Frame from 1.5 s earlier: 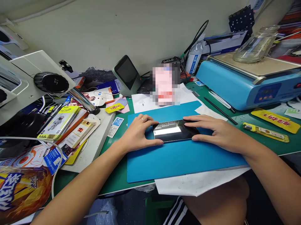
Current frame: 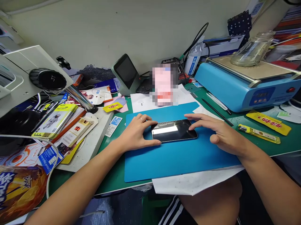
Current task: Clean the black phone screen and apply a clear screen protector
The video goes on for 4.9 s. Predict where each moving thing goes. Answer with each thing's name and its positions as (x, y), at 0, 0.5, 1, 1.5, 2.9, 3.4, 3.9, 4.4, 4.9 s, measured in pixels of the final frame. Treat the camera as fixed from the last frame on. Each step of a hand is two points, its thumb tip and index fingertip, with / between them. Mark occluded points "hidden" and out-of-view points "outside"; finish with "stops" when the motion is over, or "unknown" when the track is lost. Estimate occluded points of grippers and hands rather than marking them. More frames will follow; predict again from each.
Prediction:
white cleaning wipe: (204, 112) (204, 112) (204, 112) (204, 112) (185, 131) (183, 135) (185, 127) (182, 126) (184, 132)
right hand: (210, 140)/(188, 131) (188, 145)/(185, 130) (157, 153)/(155, 133) (190, 132)/(190, 126) (193, 133)/(190, 130) (181, 144)/(179, 133) (178, 138)/(179, 125) (175, 137)/(175, 125) (175, 141)/(178, 129)

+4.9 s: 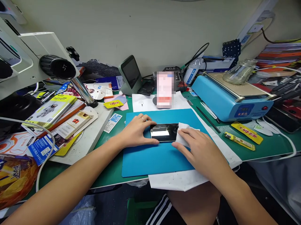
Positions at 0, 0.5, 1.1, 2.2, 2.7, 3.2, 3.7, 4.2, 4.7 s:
white cleaning wipe: (183, 133) (185, 130) (180, 128) (184, 131) (177, 125) (175, 123) (176, 126) (188, 128) (183, 129)
right hand: (173, 142)/(175, 131) (173, 140)/(177, 132) (170, 134)/(175, 131) (178, 138)/(178, 128) (175, 134)/(174, 132) (173, 131)/(173, 132) (177, 128)/(176, 133) (185, 119)/(183, 121) (181, 125)/(178, 125)

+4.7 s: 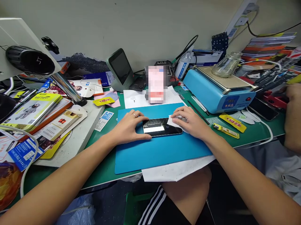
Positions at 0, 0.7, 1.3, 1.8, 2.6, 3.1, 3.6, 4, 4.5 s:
white cleaning wipe: (174, 122) (155, 124) (165, 126) (170, 121) (147, 123) (159, 128) (170, 121) (152, 122) (174, 123)
left hand: (153, 137)/(151, 120) (151, 138)/(149, 116) (151, 141)/(150, 118) (151, 140)/(149, 119) (151, 138)/(150, 118) (151, 139)/(150, 119) (151, 137)/(151, 119) (151, 136)/(151, 114) (151, 136)/(150, 115)
right hand: (173, 119)/(171, 118) (152, 121)/(157, 118) (161, 126)/(168, 120) (166, 119)/(173, 114) (138, 152)/(141, 122) (154, 157)/(155, 129) (163, 143)/(165, 120) (150, 155)/(146, 125) (174, 144)/(169, 124)

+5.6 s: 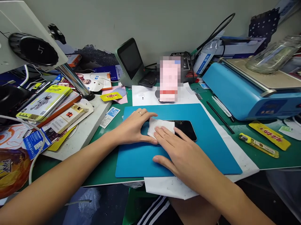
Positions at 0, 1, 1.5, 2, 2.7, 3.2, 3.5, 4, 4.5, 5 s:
white cleaning wipe: (160, 128) (164, 122) (155, 128) (194, 131) (200, 120) stops
clear glass screen protector: (182, 129) (182, 129) (182, 129) (182, 129) (182, 129) (182, 129) (182, 129) (157, 131) stops
left hand: (158, 143)/(159, 117) (159, 137)/(159, 116) (148, 122)/(155, 115) (153, 128)/(157, 117) (156, 139)/(159, 113) (156, 139)/(158, 107) (156, 139)/(159, 107) (157, 140)/(159, 105) (158, 143)/(160, 103) (158, 141)/(161, 102)
right hand: (155, 157)/(153, 134) (156, 143)/(156, 122) (156, 143)/(148, 130) (208, 136)/(198, 129) (160, 115)/(154, 118) (156, 121)/(149, 123) (152, 120)/(149, 122) (146, 118)/(152, 123) (147, 120)/(150, 122) (154, 119)/(153, 123)

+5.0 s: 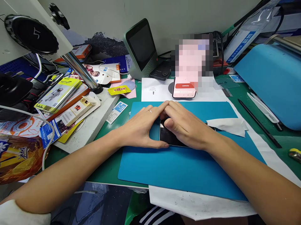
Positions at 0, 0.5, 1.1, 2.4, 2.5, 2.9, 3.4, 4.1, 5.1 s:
white cleaning wipe: (229, 126) (229, 126) (225, 128) (225, 126) (225, 126) (224, 126) (236, 125) (196, 147) (172, 141)
clear glass screen protector: (169, 137) (173, 139) (192, 138) (191, 131) (192, 128) (191, 115) (185, 113) stops
left hand: (168, 146)/(176, 98) (168, 146)/(175, 100) (170, 149)/(176, 115) (172, 131)/(169, 124) (170, 125)/(169, 124) (162, 111)/(167, 105) (170, 124)/(168, 99) (169, 163)/(171, 123) (155, 141)/(169, 116)
right hand: (165, 122)/(164, 124) (170, 124)/(160, 124) (232, 127)/(220, 118) (237, 126)/(225, 123) (236, 126)/(225, 123) (237, 126)/(225, 123) (248, 123)/(236, 118) (217, 146)/(199, 134) (162, 167)/(162, 150)

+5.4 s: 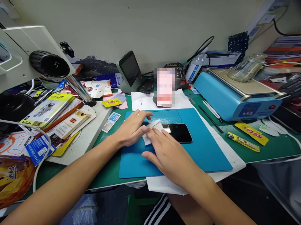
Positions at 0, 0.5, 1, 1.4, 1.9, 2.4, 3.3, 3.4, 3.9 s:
white cleaning wipe: (153, 131) (168, 124) (185, 130) (192, 141) (189, 139) (184, 132) (190, 135) (191, 138) (190, 139)
left hand: (148, 126)/(153, 117) (152, 127)/(155, 120) (153, 128)/(156, 121) (155, 129)/(157, 122) (155, 129)/(157, 123) (154, 129)/(157, 123) (154, 128)/(157, 122) (154, 128)/(158, 122) (154, 127)/(158, 119)
right hand: (142, 153)/(145, 131) (155, 144)/(162, 124) (178, 150)/(180, 129) (184, 168)/(185, 140) (175, 160)/(179, 136) (168, 156)/(173, 132) (178, 157)/(179, 132) (180, 162)/(180, 136) (178, 162)/(179, 135)

